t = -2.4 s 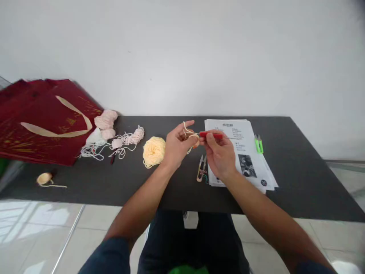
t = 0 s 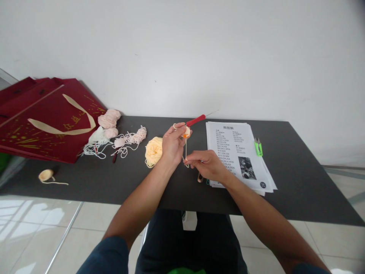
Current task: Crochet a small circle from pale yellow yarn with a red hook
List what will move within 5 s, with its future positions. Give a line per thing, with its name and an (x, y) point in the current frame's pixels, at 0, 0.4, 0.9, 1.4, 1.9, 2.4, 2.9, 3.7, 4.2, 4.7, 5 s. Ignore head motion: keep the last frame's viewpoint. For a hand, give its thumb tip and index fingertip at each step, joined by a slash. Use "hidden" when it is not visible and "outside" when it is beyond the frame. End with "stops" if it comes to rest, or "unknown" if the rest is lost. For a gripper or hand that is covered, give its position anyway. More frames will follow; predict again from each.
red-handled crochet hook: (195, 121) (196, 123) (212, 135) (215, 135) (217, 136) (227, 136) (228, 138) (215, 154) (216, 150) (224, 141) (225, 139)
small pale yellow crocheted circle: (186, 132) (188, 135) (199, 144) (194, 141) (196, 140) (195, 141) (195, 141) (193, 137) (196, 137) (196, 143) (194, 143)
left hand: (187, 127)/(183, 125) (189, 128)/(185, 126) (203, 136)/(200, 133) (201, 137)/(197, 126) (200, 137)/(191, 118) (200, 137)/(192, 120) (198, 135)/(191, 123) (192, 133)/(185, 125) (195, 132)/(189, 122) (197, 138)/(192, 122) (195, 140)/(196, 124)
right hand: (189, 158)/(183, 163) (189, 172)/(187, 178) (211, 133)/(207, 127) (211, 133)/(211, 133) (215, 134)/(215, 134) (222, 134)/(224, 135) (220, 137)/(223, 137) (205, 150)/(204, 147) (204, 146)/(205, 142) (213, 139)/(217, 139) (215, 137)/(220, 137)

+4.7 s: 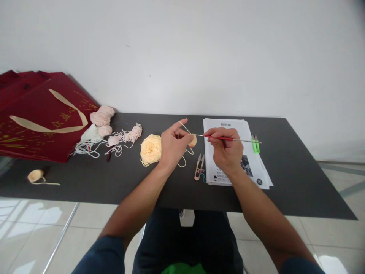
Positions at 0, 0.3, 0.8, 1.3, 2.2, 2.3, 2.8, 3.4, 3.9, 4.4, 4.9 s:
red-handled crochet hook: (221, 138) (222, 136) (222, 142) (218, 131) (210, 139) (206, 147) (218, 132) (221, 135) (211, 132) stops
small pale yellow crocheted circle: (192, 140) (190, 141) (190, 143) (192, 140) (191, 137) (190, 135) (191, 137) (184, 138) (190, 138) stops
left hand: (193, 135)/(188, 119) (191, 137)/(192, 120) (191, 139)/(192, 124) (194, 136)/(193, 125) (194, 130)/(188, 117) (193, 129)/(188, 118) (195, 135)/(192, 119) (188, 138)/(193, 125) (197, 135)/(196, 130) (197, 135)/(190, 116) (197, 135)/(191, 120)
right hand: (209, 136)/(214, 136) (212, 134)/(216, 134) (210, 141)/(213, 142) (215, 130)/(217, 131) (203, 139)/(203, 134) (197, 146)/(197, 140) (214, 130)/(216, 131) (216, 133)/(217, 134) (211, 130)/(209, 131) (207, 132)/(207, 132) (207, 131)/(207, 132)

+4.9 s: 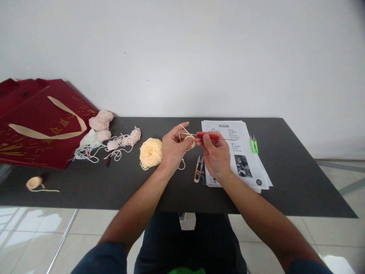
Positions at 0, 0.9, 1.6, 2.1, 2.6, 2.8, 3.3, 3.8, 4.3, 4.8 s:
red-handled crochet hook: (208, 135) (218, 137) (219, 141) (211, 150) (216, 139) (213, 145) (204, 150) (217, 139) (220, 138) (218, 136)
left hand: (195, 138)/(189, 123) (194, 137)/(185, 121) (191, 136)/(183, 121) (187, 136)/(180, 124) (189, 134)/(181, 125) (188, 135)/(180, 126) (188, 133)/(183, 122) (191, 137)/(186, 122) (189, 139)/(188, 123) (189, 141)/(190, 126)
right hand: (205, 134)/(205, 134) (211, 135)/(215, 136) (208, 139)/(213, 139) (203, 147)/(201, 145) (209, 137)/(211, 137) (206, 143)/(205, 142) (195, 149)/(195, 144) (206, 138)/(209, 138) (209, 137)/(213, 137) (211, 135)/(216, 135)

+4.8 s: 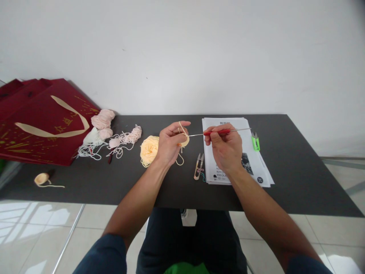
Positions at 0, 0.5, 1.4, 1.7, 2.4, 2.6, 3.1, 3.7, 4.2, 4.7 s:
red-handled crochet hook: (218, 132) (214, 130) (218, 131) (218, 131) (209, 132) (209, 133) (204, 147) (217, 132) (217, 135) (213, 132)
left hand: (188, 138)/(189, 124) (191, 134)/(189, 127) (189, 133)/(188, 128) (190, 132)/(190, 129) (193, 134)/(189, 122) (194, 134)/(190, 119) (190, 128)/(185, 119) (192, 134)/(187, 119) (185, 139)/(189, 126) (189, 136)/(190, 130)
right hand: (211, 132)/(215, 132) (210, 127)/(211, 128) (213, 130)/(217, 130) (212, 130)/(216, 130) (206, 130)/(208, 131) (205, 130)/(207, 131) (194, 146)/(195, 140) (210, 132)/(215, 131) (208, 136)/(214, 135) (210, 131)/(213, 131)

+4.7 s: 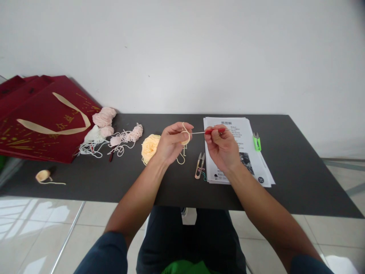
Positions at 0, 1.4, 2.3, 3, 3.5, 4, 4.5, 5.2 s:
red-handled crochet hook: (215, 131) (206, 133) (213, 133) (217, 135) (210, 145) (204, 147) (216, 138) (217, 133)
left hand: (191, 135)/(192, 129) (196, 134)/(186, 117) (193, 135)/(184, 118) (191, 134)/(181, 118) (185, 131)/(177, 121) (188, 129)/(181, 119) (192, 136)/(184, 120) (189, 137)/(185, 119)
right hand: (213, 130)/(215, 130) (204, 131)/(204, 131) (207, 133)/(211, 133) (210, 134)/(214, 133) (201, 143)/(202, 141) (197, 146)/(196, 141) (205, 137)/(207, 137) (209, 133)/(214, 133)

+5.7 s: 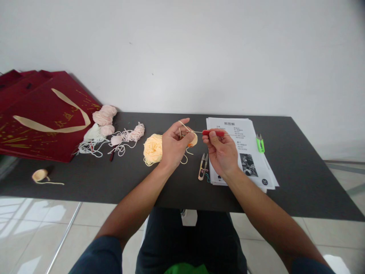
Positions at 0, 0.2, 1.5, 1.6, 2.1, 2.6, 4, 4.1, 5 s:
red-handled crochet hook: (213, 133) (212, 134) (223, 134) (224, 135) (223, 138) (217, 133) (214, 135) (216, 137) (220, 142)
small pale yellow crocheted circle: (193, 139) (194, 140) (191, 139) (190, 140) (184, 140) (190, 139) (194, 141) (194, 141) (190, 140)
left hand: (196, 133)/(189, 119) (197, 135)/(189, 118) (195, 136)/(189, 118) (195, 136)/(189, 117) (189, 141)/(193, 122) (196, 138)/(193, 132) (196, 137)/(186, 117) (195, 136)/(186, 117) (192, 135)/(182, 119)
right hand: (210, 131)/(210, 131) (208, 133)/(209, 132) (216, 133)/(220, 132) (217, 134)/(221, 133) (214, 138)/(220, 137) (215, 132)/(215, 132) (210, 135)/(211, 135) (211, 135)/(214, 135) (210, 141)/(214, 140)

